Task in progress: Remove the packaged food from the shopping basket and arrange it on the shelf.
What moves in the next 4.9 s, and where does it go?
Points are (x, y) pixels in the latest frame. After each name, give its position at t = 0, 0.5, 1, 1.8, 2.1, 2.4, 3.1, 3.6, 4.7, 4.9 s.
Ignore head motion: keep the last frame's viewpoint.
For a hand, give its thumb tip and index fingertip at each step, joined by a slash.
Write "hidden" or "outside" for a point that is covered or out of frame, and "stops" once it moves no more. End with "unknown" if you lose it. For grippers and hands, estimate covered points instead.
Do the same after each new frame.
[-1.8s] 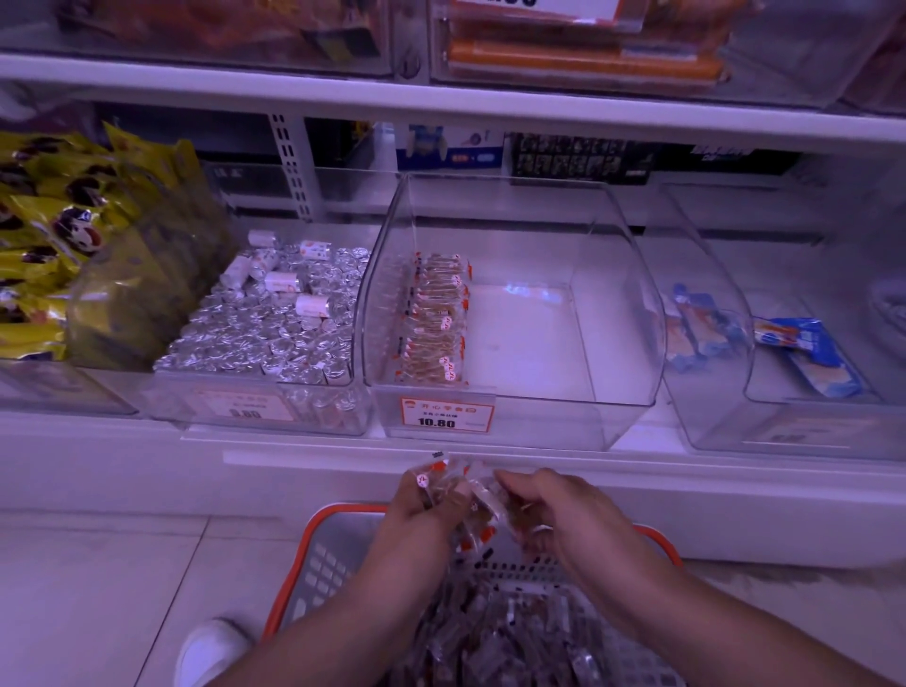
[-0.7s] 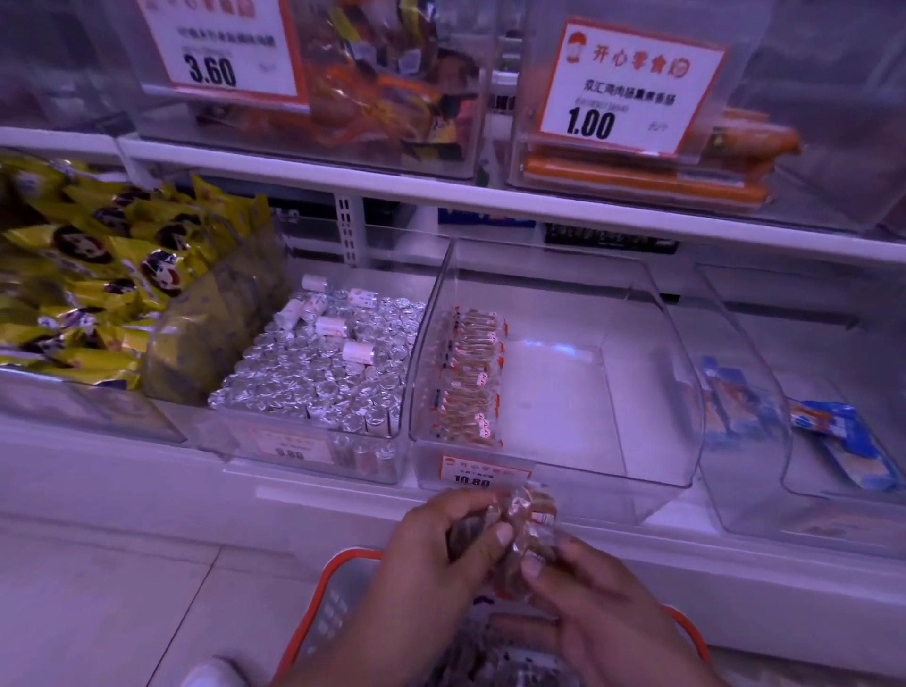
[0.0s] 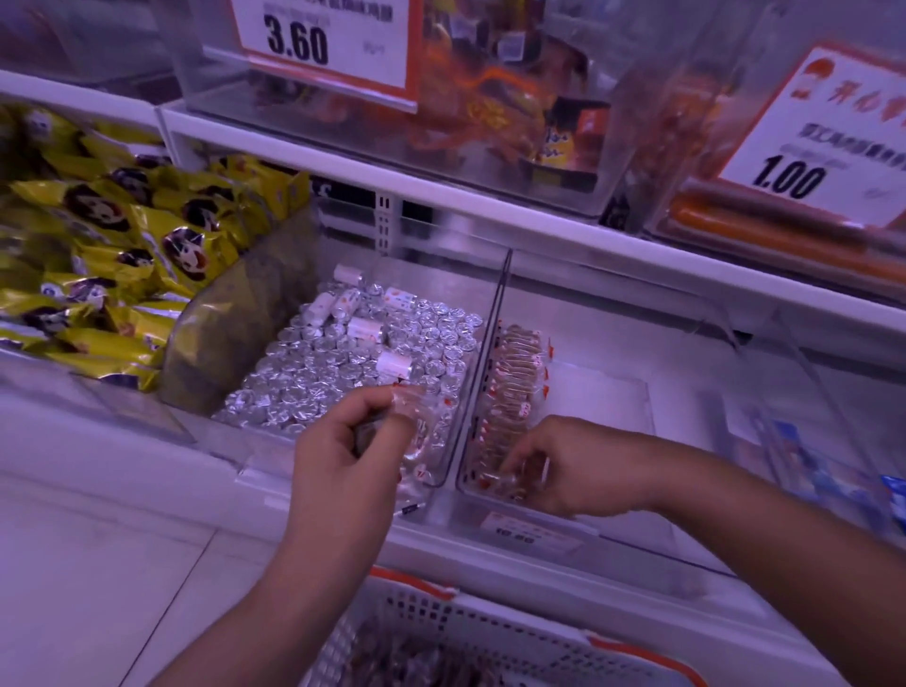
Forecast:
bunch of clear-wrapped brown snacks: (411, 436) (414, 439) (417, 436) (520, 453) (603, 363) (572, 356) (572, 355) (568, 357) (567, 370) (571, 355)
left hand: (413, 407)/(422, 406) (410, 406)/(426, 417) (416, 407)/(431, 417) (535, 459)/(544, 386) (471, 412)/(464, 361) (476, 416)/(478, 373) (478, 417)/(479, 378) stops
right hand: (524, 495)/(507, 488) (529, 488)/(514, 488) (504, 495)/(485, 490) (514, 492)/(496, 481) (592, 364)/(614, 381) (580, 355)/(589, 350) (585, 354)/(594, 342) (584, 358)/(586, 346) (579, 394)/(582, 383) (585, 371)/(589, 356)

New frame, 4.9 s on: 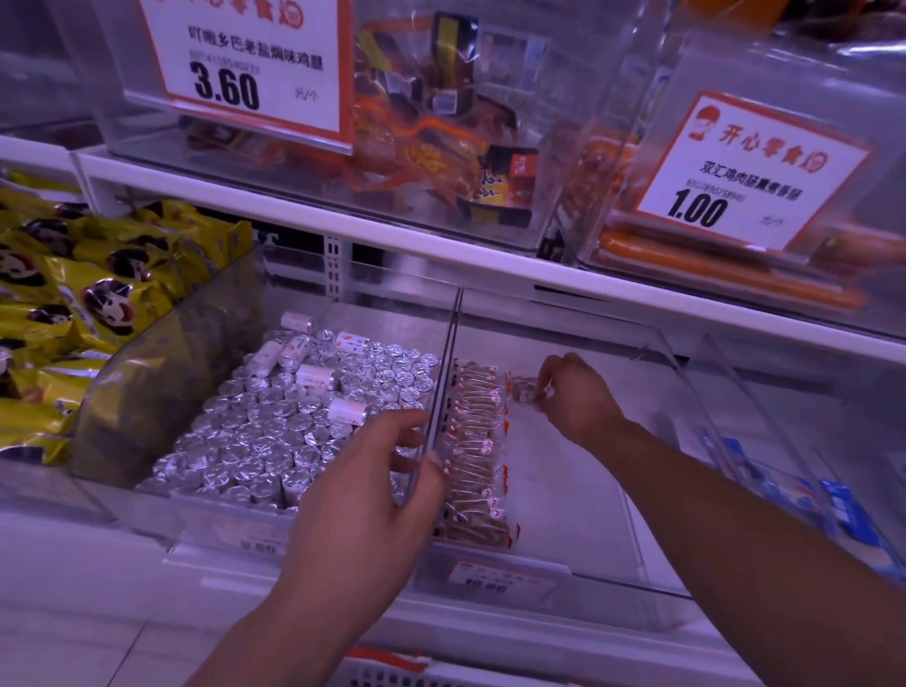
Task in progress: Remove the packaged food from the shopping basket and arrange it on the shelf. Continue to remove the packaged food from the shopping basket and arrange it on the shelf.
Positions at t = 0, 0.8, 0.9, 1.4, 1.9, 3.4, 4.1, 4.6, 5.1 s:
left hand: (439, 458)/(440, 422) (442, 457)/(440, 421) (441, 455)/(442, 422) outside/(497, 630) outside outside outside/(549, 649) outside/(486, 655) outside/(516, 599)
right hand: (542, 404)/(544, 389) (536, 392)/(542, 371) (537, 390)/(540, 368) outside outside outside outside/(549, 666) outside/(497, 676) outside

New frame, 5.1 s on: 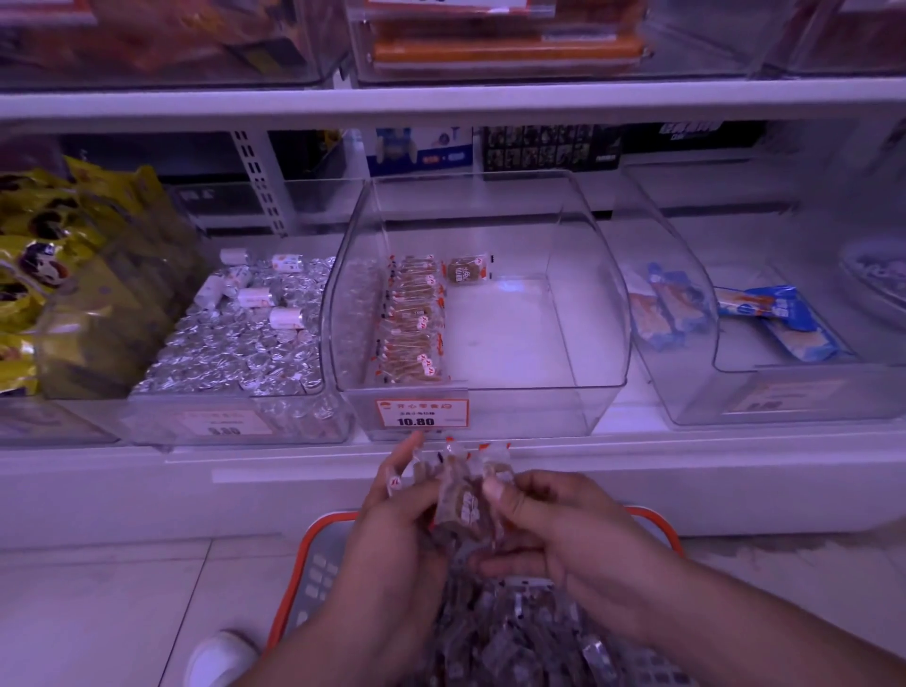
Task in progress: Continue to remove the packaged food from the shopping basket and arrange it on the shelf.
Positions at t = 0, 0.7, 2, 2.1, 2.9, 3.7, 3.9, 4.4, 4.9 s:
bunch of clear-wrapped brown snacks: (460, 499) (456, 491) (454, 489) (461, 490) (481, 431) (479, 283) (469, 282) stops
left hand: (459, 481)/(435, 423) (463, 468)/(442, 426) (472, 466)/(452, 429) (486, 473)/(466, 425) (419, 368)/(425, 313) (334, 327)/(325, 273) stops
right hand: (480, 493)/(474, 507) (469, 485)/(445, 480) (471, 467)/(410, 477) (473, 462)/(412, 467) (483, 422)/(438, 421) (484, 300)/(483, 258) (461, 294)/(467, 262) (462, 299)/(464, 253) (468, 300)/(467, 229)

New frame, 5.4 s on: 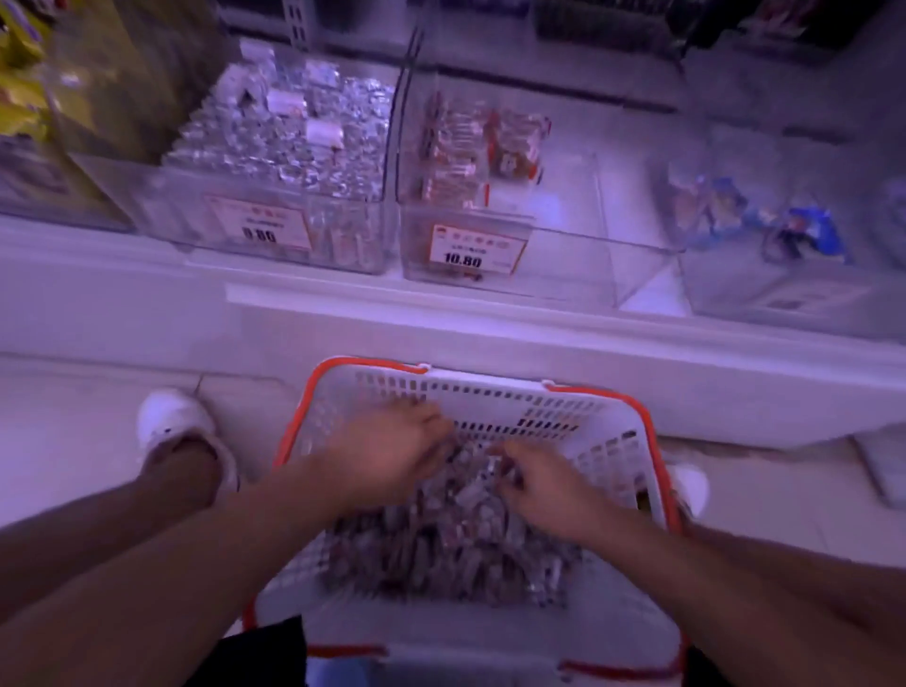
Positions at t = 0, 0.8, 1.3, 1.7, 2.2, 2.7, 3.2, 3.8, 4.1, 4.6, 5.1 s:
bunch of clear-wrapped brown snacks: hidden hidden hidden hidden (448, 490) (470, 480) (438, 490) (444, 453) (499, 356) (588, 306) (589, 147)
left hand: (444, 445)/(452, 430) (440, 496)/(444, 471) (432, 483)/(432, 481) (431, 501)/(436, 480) (434, 492)/(424, 485) (454, 500)/(441, 488) (428, 479)/(414, 478) (412, 429)/(401, 425) (468, 341)/(473, 347) (591, 259)/(513, 205) (518, 92)/(502, 39)
right hand: (496, 472)/(481, 467) (489, 537)/(480, 508) (490, 500)/(497, 499) (482, 513)/(496, 506) (475, 498)/(473, 460) (484, 486)/(492, 472) (445, 511)/(455, 494) (456, 474)/(459, 463) (505, 327)/(483, 332) (598, 300)/(533, 263) (594, 158)/(552, 149)

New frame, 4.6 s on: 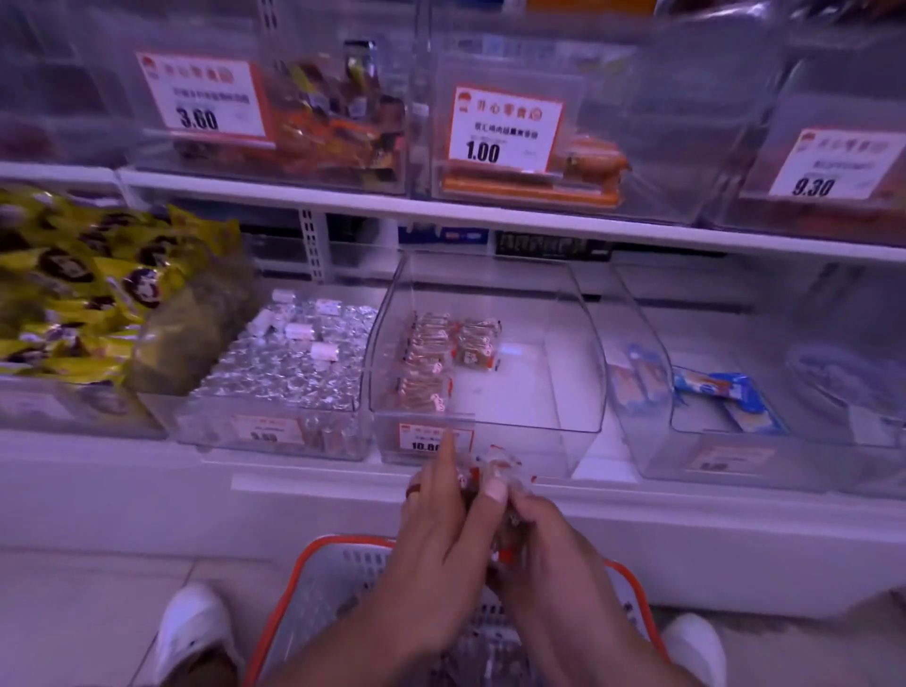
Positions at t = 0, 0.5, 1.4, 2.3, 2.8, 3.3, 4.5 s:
bunch of clear-wrapped brown snacks: (495, 503) (490, 389) (475, 369) (471, 367) (474, 377) stops
left hand: (490, 468)/(449, 418) (432, 361)/(429, 320) (351, 367)/(333, 334) (357, 381)/(353, 338) (427, 673)/(435, 645) outside (437, 635)/(427, 663)
right hand: (502, 498)/(464, 463) (497, 387)/(469, 381) (470, 379)/(468, 356) (472, 382)/(480, 330) outside outside (491, 686)/(489, 653)

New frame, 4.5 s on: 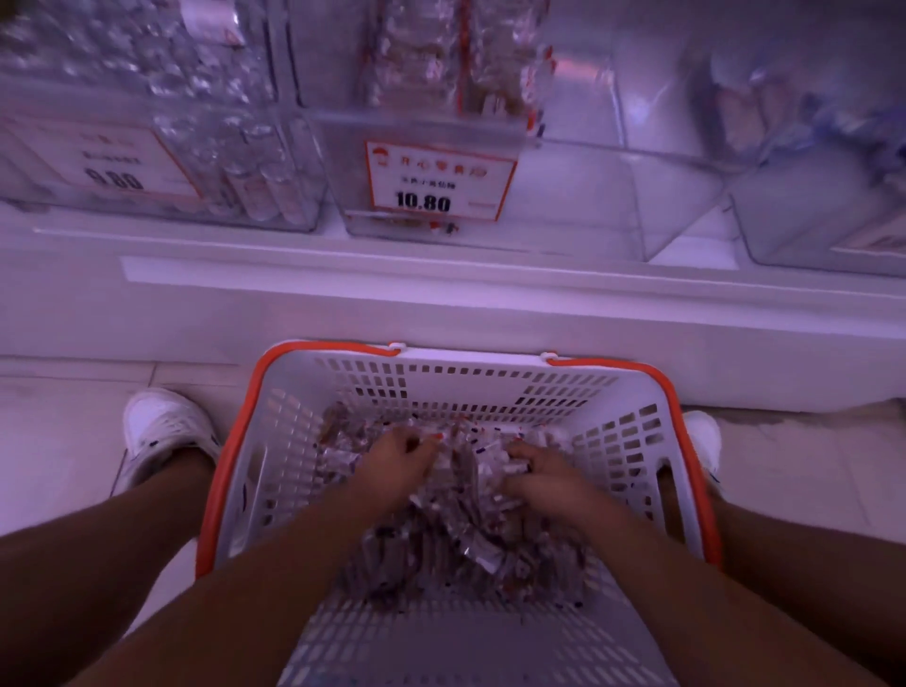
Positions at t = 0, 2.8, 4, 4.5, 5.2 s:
bunch of clear-wrapped brown snacks: (470, 462) (549, 237) (493, 138) (494, 131) (490, 121)
left hand: (436, 440)/(427, 466) (564, 198)/(550, 137) (300, 97)/outside (306, 104)/outside (300, 106)/outside
right hand: (495, 484)/(493, 454) (585, 246)/(480, 232) (504, 163)/(490, 48) (509, 163)/(509, 54) (517, 63)/outside

